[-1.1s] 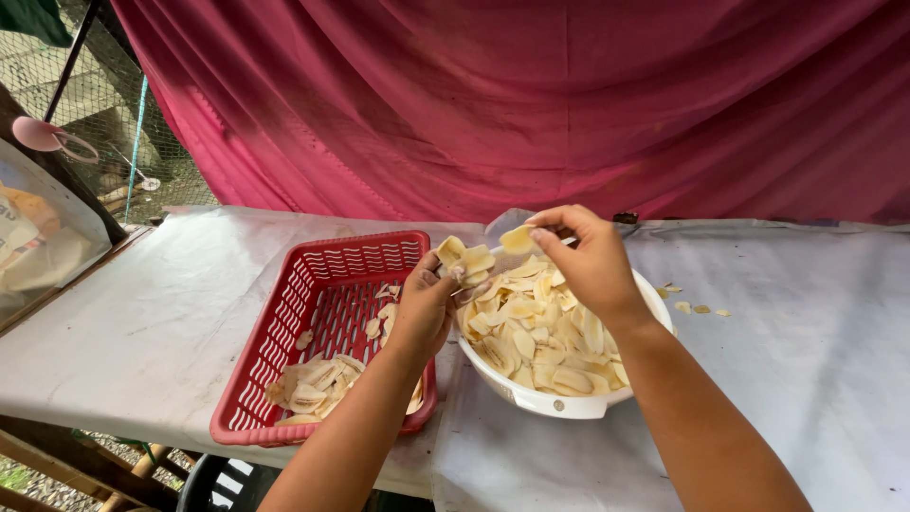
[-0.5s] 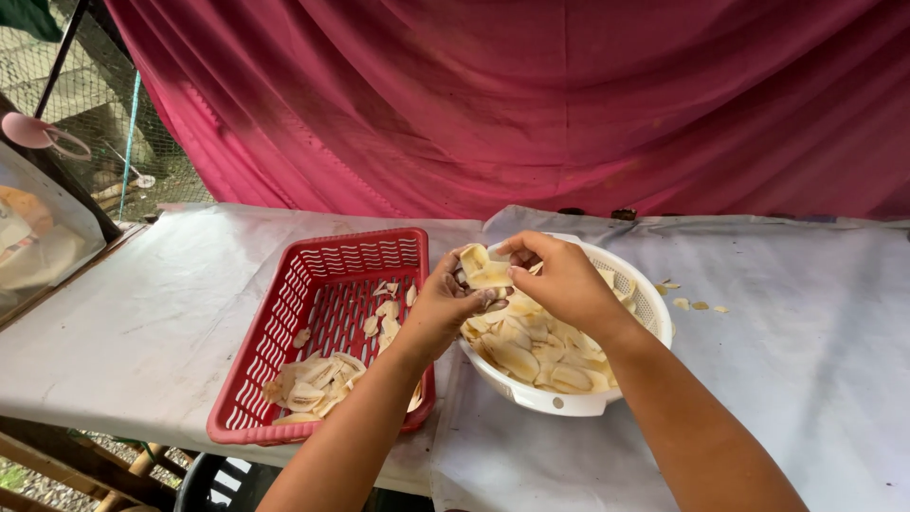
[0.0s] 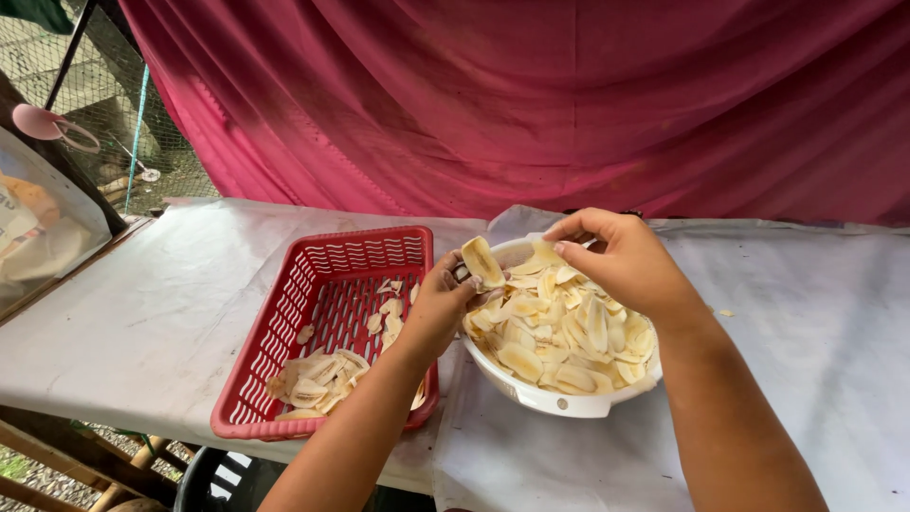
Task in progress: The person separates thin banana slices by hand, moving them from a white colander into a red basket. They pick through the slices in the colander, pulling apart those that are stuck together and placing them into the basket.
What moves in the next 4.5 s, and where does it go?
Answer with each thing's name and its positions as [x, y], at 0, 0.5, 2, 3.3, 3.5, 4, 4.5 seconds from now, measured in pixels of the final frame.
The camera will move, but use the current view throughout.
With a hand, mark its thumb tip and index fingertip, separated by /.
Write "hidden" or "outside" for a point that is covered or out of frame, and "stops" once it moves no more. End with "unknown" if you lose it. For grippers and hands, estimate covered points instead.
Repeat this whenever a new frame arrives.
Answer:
small clump of banana slices: [482, 263] [494, 276] [496, 286] [464, 287] [464, 278] hidden hidden
handful of stuck-together banana slices: [320, 380] [320, 380] [320, 380] [320, 380] [320, 380] [336, 388] [347, 394]
left hand: [482, 277]/[484, 249] [498, 283]/[501, 273] [499, 284]/[504, 279] [471, 281]/[476, 237] [469, 275]/[472, 235] [437, 254]/[446, 233] [374, 390]/[359, 372]
right hand: [559, 250]/[548, 241] [503, 278]/[498, 253] [501, 289]/[502, 282] [496, 298]/[498, 285] [491, 296]/[493, 286] [495, 278]/[497, 270] [506, 272]/[495, 266]

